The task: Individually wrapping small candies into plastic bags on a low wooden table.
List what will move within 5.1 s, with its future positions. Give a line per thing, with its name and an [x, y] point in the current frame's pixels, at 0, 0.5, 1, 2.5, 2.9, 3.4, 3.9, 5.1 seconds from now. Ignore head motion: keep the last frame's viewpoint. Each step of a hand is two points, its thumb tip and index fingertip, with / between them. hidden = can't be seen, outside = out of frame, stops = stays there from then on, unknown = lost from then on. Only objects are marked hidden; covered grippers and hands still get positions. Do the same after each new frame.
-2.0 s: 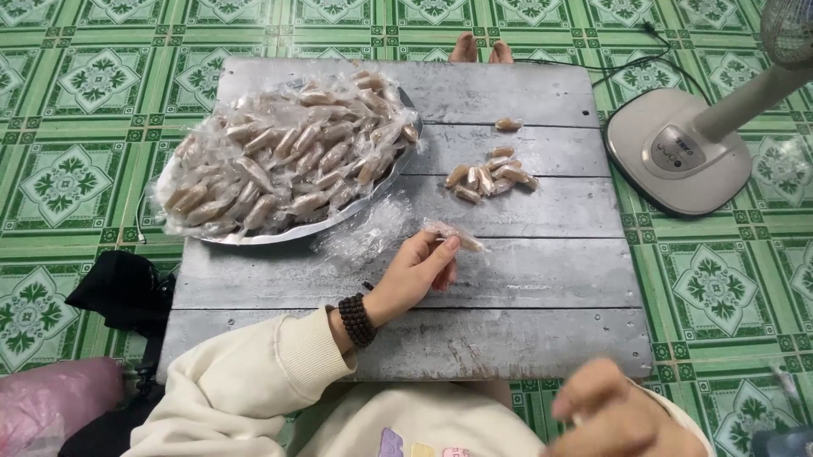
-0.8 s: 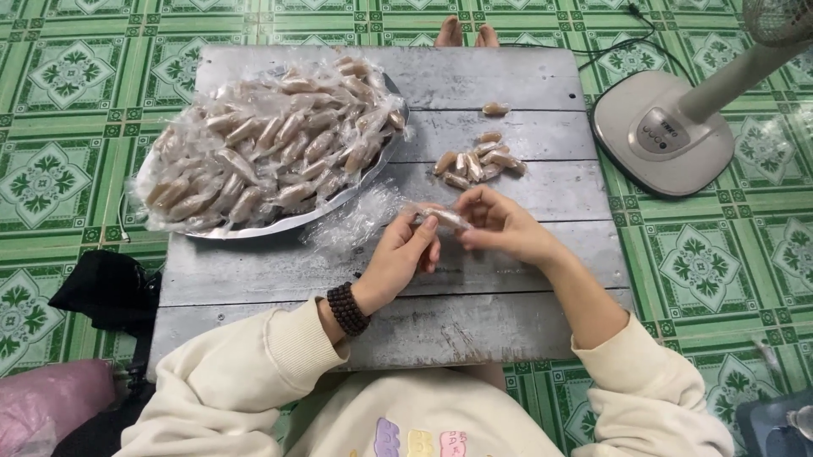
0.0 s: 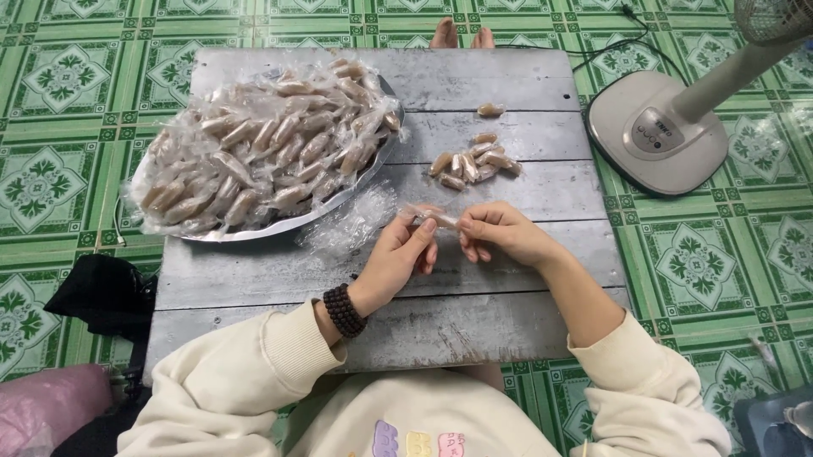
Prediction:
left hand: [428, 219]/[442, 216] [429, 219]/[440, 221] [429, 220]/[436, 233] [432, 223]/[442, 232] [433, 222]/[441, 233] [434, 222]/[441, 236] [433, 223]/[445, 230] [433, 222]/[441, 228]
right hand: [462, 221]/[464, 244] [454, 241]/[451, 206] [447, 232]/[445, 213] [448, 227]/[446, 218] [447, 229]/[447, 220] [447, 230]/[448, 218] [453, 220]/[452, 218] [448, 226]/[453, 225]

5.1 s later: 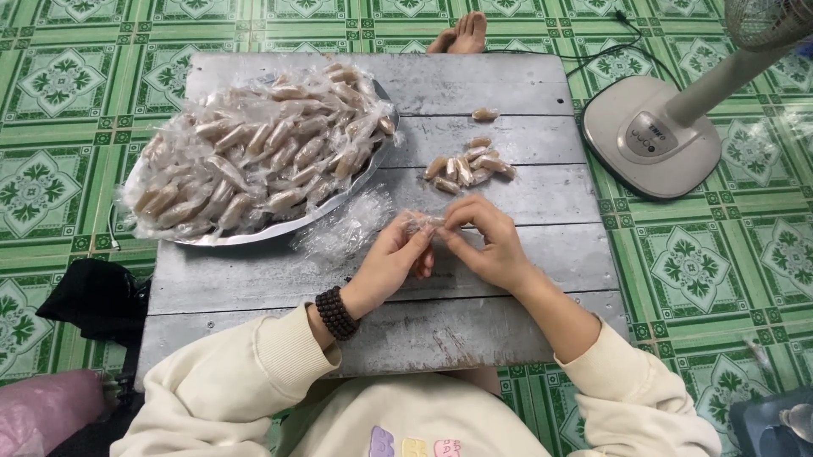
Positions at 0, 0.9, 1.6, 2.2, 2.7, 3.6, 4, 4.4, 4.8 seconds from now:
small brown oblong candy: [429, 226] [427, 225] [437, 234] [451, 241] [449, 243] [438, 208] [440, 207] [434, 201] [434, 201]
clear plastic candy wrapper: [426, 222] [426, 222] [437, 227] [447, 228] [466, 194] stops
left hand: [428, 225]/[435, 231] [427, 226]/[435, 219] [434, 228]/[440, 228] [438, 235]/[445, 233] [436, 231]/[445, 229] [438, 250]/[429, 195] [443, 256]/[438, 197] [442, 251]/[451, 225] [438, 250]/[448, 227]
right hand: [442, 229]/[447, 228] [442, 226]/[450, 224] [446, 223]/[451, 221] [461, 206]/[465, 206] [492, 188]/[498, 188] stops

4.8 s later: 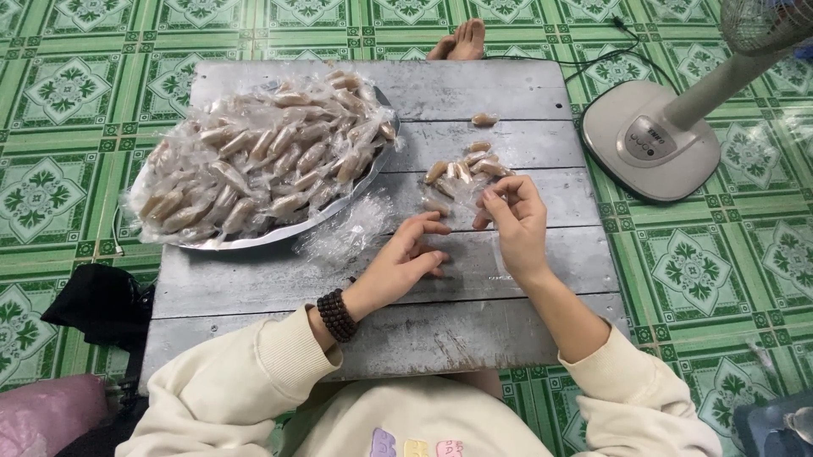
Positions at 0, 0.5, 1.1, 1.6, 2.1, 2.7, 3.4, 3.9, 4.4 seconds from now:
clear plastic candy wrapper: [464, 201] [462, 202] [448, 210] [445, 215] [452, 238] [449, 244] [456, 235] [460, 231] [463, 231]
left hand: [439, 253]/[448, 230] [442, 254]/[454, 223] [449, 257]/[455, 209] [441, 246]/[447, 215] [442, 241]/[446, 215] [432, 234]/[422, 217] [434, 234]/[435, 216] [439, 237]/[437, 227] [440, 240]/[435, 227]
right hand: [488, 191]/[494, 192] [485, 192]/[492, 192] [462, 206]/[470, 202] [452, 217]/[450, 202] [458, 211]/[446, 217] [457, 213]/[443, 225] [469, 198]/[457, 212] [472, 193]/[460, 208] [472, 194]/[466, 197]

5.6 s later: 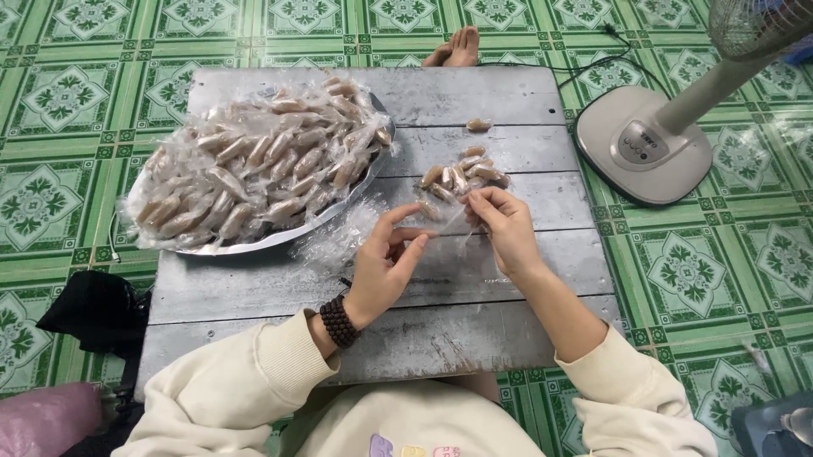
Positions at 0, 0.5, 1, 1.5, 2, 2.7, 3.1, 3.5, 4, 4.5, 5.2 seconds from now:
clear plastic candy wrapper: [455, 232] [459, 235] [445, 240] [444, 261] [443, 249] [450, 239] [439, 251] [437, 250] [449, 243] [453, 242] [463, 246]
left hand: [421, 236]/[419, 205] [439, 261]/[457, 251] [439, 255]/[445, 254] [426, 246]/[433, 241] [426, 239]/[428, 245] [426, 236]/[428, 247] [402, 221]/[417, 233] [398, 219]/[412, 232] [423, 233]/[428, 234] [423, 235]/[431, 237] [431, 238]/[445, 238]
right hand: [472, 194]/[464, 201] [468, 198]/[461, 203] [471, 207]/[451, 195] [450, 232]/[453, 217] [459, 218]/[462, 203] [471, 204]/[478, 193] [460, 215]/[465, 192] [462, 210]/[452, 192] [461, 209]/[466, 192] [466, 210]/[470, 189] [475, 201]/[485, 191]

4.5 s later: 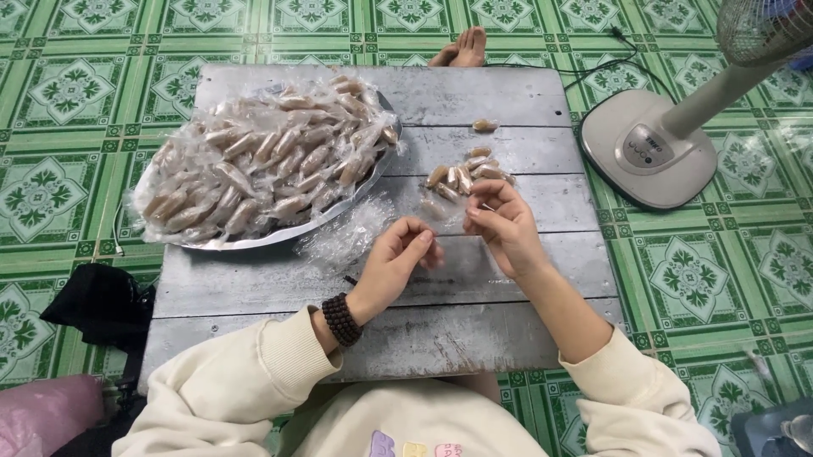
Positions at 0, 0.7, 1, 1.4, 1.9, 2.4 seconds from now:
clear plastic candy wrapper: [457, 241] [467, 245] [466, 251] [460, 247] [374, 214] [338, 250]
left hand: [428, 233]/[435, 236] [436, 237]/[450, 237] [429, 233]/[444, 233] [428, 234]/[443, 227] [454, 287]/[457, 291] [461, 294]/[468, 289]
right hand: [471, 209]/[475, 189] [481, 200]/[491, 191] [481, 199]/[472, 186] [472, 209]/[464, 208] [402, 216]/[390, 207] [343, 290]/[341, 257]

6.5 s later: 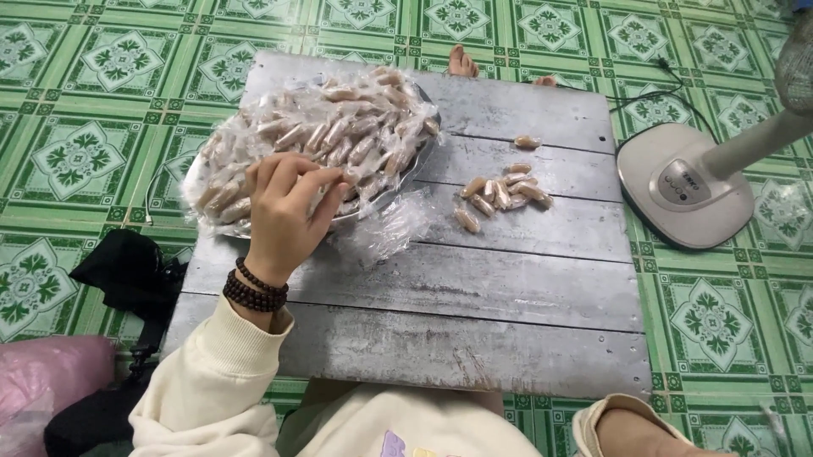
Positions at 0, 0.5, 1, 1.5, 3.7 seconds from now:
left hand: [344, 179]/[340, 176] [350, 186]/[345, 180] [351, 189]/[344, 181] [354, 193]/[346, 185] [358, 195]/[354, 189]

